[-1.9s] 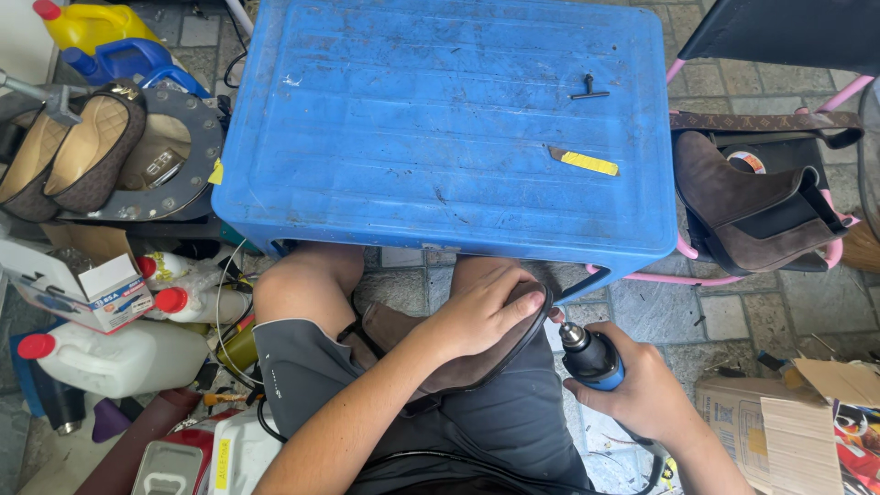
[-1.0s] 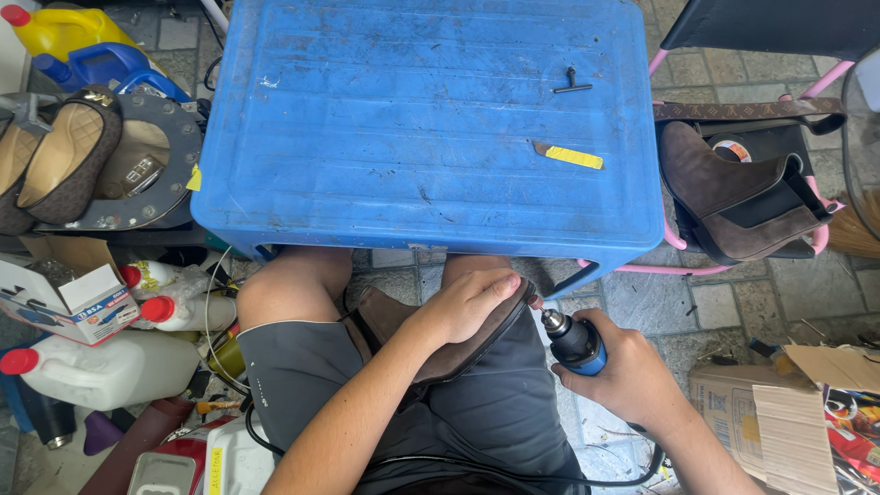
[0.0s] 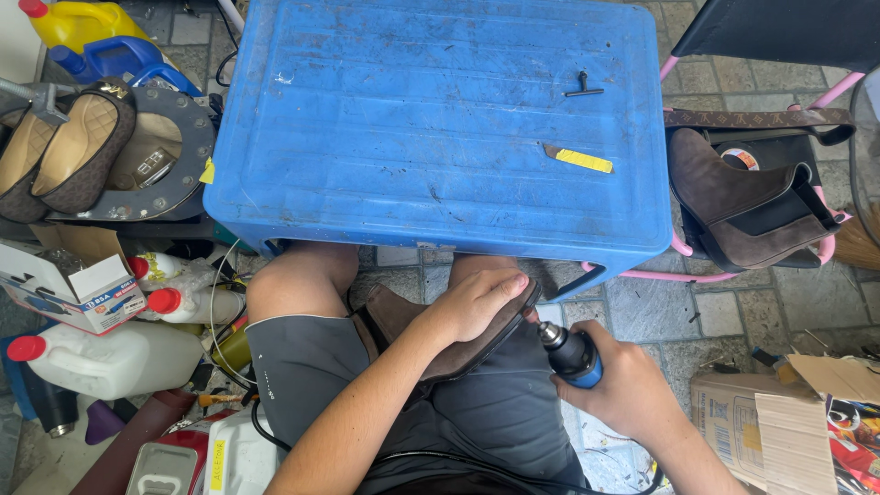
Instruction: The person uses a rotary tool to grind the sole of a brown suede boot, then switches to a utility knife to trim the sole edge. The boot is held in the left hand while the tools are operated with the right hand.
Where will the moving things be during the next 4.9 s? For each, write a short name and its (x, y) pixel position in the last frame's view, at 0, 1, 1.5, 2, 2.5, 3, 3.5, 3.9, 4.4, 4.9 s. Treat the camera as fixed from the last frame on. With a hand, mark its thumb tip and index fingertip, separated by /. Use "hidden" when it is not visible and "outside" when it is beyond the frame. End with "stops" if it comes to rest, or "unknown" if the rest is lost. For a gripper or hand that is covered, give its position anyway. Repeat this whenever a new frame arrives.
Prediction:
blue and black rotary tool: (582, 366) (577, 374) (585, 372) (581, 381) (575, 370) (559, 380) (565, 372) (557, 383) (559, 377) (547, 387)
left hand: (523, 274)/(529, 307) (523, 273)/(528, 304) (535, 262)/(542, 269) (534, 270)/(539, 276) (533, 271)/(532, 293) (534, 270)/(533, 287) (534, 269)/(532, 291) (531, 267)/(533, 288) (535, 271)/(536, 284) (533, 268)/(534, 274)
right hand: (552, 383)/(570, 332) (546, 390)/(565, 337) (553, 385)/(572, 336) (544, 397)/(562, 345) (540, 386)/(561, 340) (531, 399)/(546, 350) (532, 392)/(556, 346) (531, 400)/(544, 347) (528, 395)/(549, 347) (519, 405)/(539, 354)

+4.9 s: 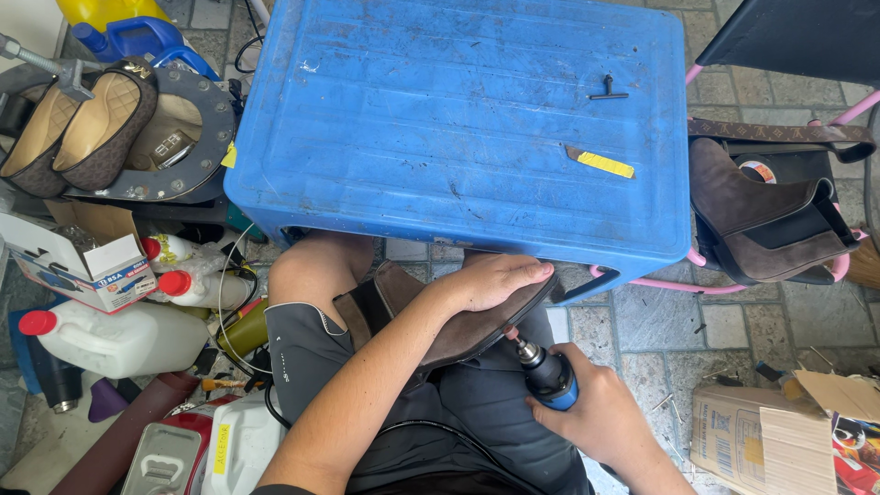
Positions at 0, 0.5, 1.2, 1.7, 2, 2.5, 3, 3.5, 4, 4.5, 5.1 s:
brown suede ankle boot: (443, 327) (442, 330) (443, 326) (443, 328) (444, 328) (441, 328) (444, 327) (443, 328) (444, 329) (424, 323) (362, 291)
blue and black rotary tool: (555, 386) (583, 365) (557, 383) (562, 382) (562, 382) (546, 394) (553, 388) (543, 397) (590, 352) (582, 343) (533, 339)
left hand: (546, 268)/(545, 274) (548, 266)/(551, 290) (546, 260)/(549, 274) (548, 264)/(548, 269) (547, 263)/(548, 272) (548, 265)/(548, 269) (549, 264)/(548, 268) (549, 262)/(549, 270) (524, 330)/(546, 262) (441, 380)/(469, 285) (402, 334)/(415, 239)
right hand: (527, 403)/(548, 353) (547, 381)/(572, 338) (532, 400)/(546, 349) (530, 400)/(554, 356) (530, 399)/(554, 357) (523, 411)/(540, 357) (523, 404)/(545, 357) (523, 413)/(540, 357) (579, 360)/(568, 310) (561, 351)/(559, 303) (498, 360)/(514, 302)

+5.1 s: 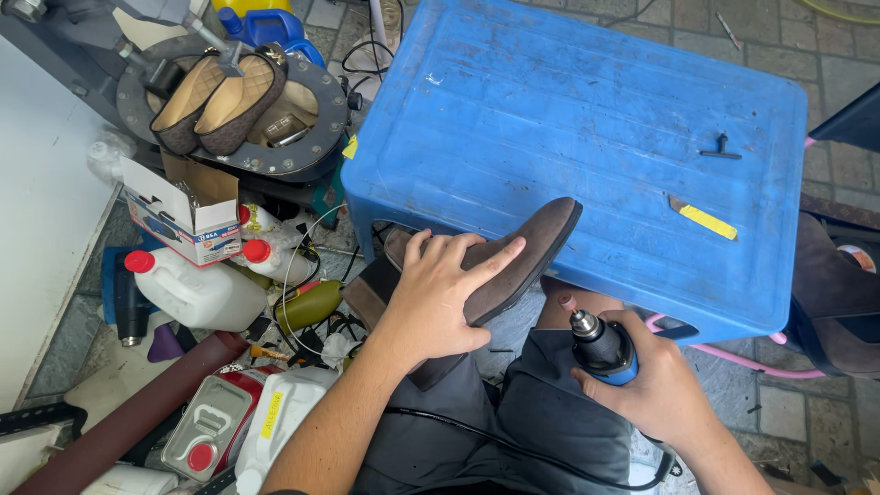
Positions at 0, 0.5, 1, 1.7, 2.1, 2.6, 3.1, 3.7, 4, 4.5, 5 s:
brown suede ankle boot: (457, 282) (441, 275) (440, 273) (441, 275) (441, 274) (440, 273) (440, 273) (442, 271) stops
blue and black rotary tool: (612, 362) (596, 345) (585, 339) (578, 341) (563, 352) (572, 341) (557, 352) (550, 355) (550, 357) (575, 341) (577, 329)
left hand: (482, 330)/(522, 242) (465, 319)/(518, 245) (470, 318)/(518, 243) (470, 319)/(517, 243) (470, 320)/(517, 243) (471, 320)/(516, 244) (470, 321)/(515, 242) (470, 319)/(515, 239) (475, 320)/(517, 238) (488, 307)/(511, 215) (499, 269)/(511, 214)
right hand: (573, 376)/(596, 322) (560, 359)/(581, 303) (553, 356)/(574, 303) (545, 357)/(568, 306) (534, 366)/(555, 317) (536, 356)/(562, 308) (530, 367)/(548, 319) (523, 367)/(545, 319) (520, 368)/(545, 319) (539, 356)/(566, 306) (547, 343)/(571, 293)

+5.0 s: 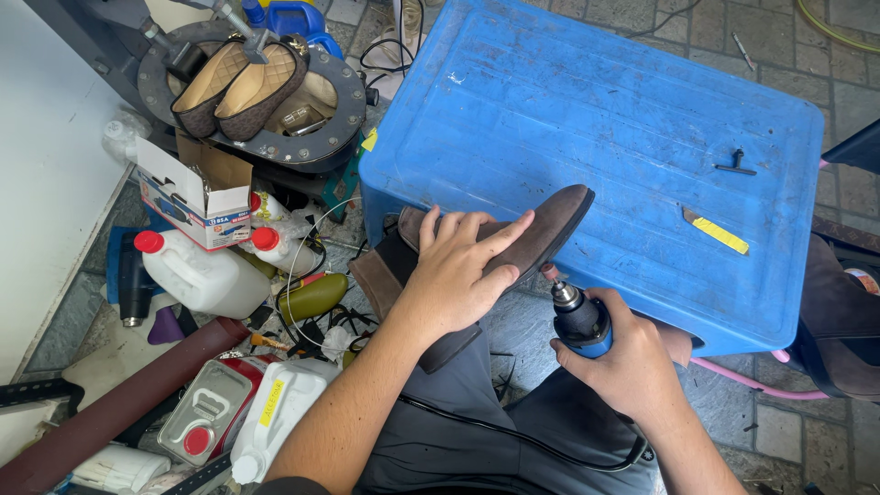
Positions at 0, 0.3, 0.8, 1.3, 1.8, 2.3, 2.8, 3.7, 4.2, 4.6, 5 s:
blue and black rotary tool: (588, 334) (586, 335) (580, 342) (567, 352) (570, 351) (571, 349) (585, 343) (584, 359) (574, 351) stops
left hand: (516, 270)/(531, 216) (513, 250)/(530, 217) (512, 252)/(530, 218) (513, 251)/(529, 216) (513, 252)/(529, 218) (513, 251)/(529, 217) (513, 252)/(530, 217) (491, 310)/(540, 237) stops
right hand: (557, 347)/(584, 299) (557, 347)/(584, 299) (550, 353)/(580, 307) (542, 363)/(567, 311) (540, 362)/(567, 315) (542, 360)/(570, 313) (554, 356)/(584, 308) (547, 364)/(575, 317) (539, 355)/(569, 313) stops

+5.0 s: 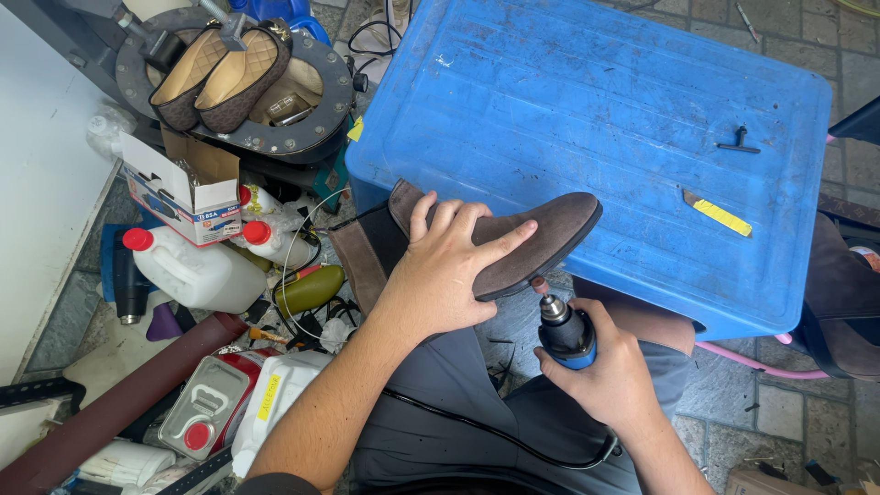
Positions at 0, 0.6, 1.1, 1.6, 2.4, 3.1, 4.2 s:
blue and black rotary tool: (572, 346) (566, 350) (568, 349) (565, 351) (552, 357) (604, 354) (603, 339)
left hand: (489, 307)/(536, 230) (489, 305)/(537, 229) (488, 306)/(536, 228) (488, 305)/(535, 228) (494, 305)/(535, 228) (466, 300)/(537, 237) (468, 290)/(535, 237)
right hand: (540, 355)/(565, 308) (536, 358)/(562, 311) (536, 355)/(566, 307) (530, 358)/(561, 310) (522, 367)/(550, 317) (570, 355)/(593, 305) (567, 337)/(589, 296)

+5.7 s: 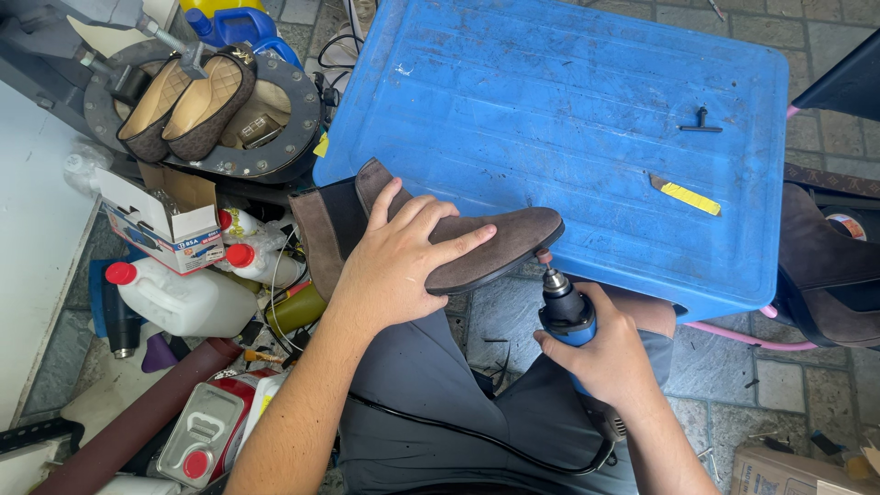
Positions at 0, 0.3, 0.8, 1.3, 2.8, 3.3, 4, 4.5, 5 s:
blue and black rotary tool: (575, 330) (567, 331) (568, 331) (553, 337) (576, 327) (569, 328) (564, 330) (574, 324) (556, 335)
right hand: (537, 340)/(565, 294) (533, 343)/(558, 298) (532, 341)/(560, 297) (520, 347)/(542, 303) (541, 337)/(569, 291) (534, 339)/(559, 293) (534, 340)/(555, 295) (538, 334)/(564, 288) (530, 349)/(548, 303)

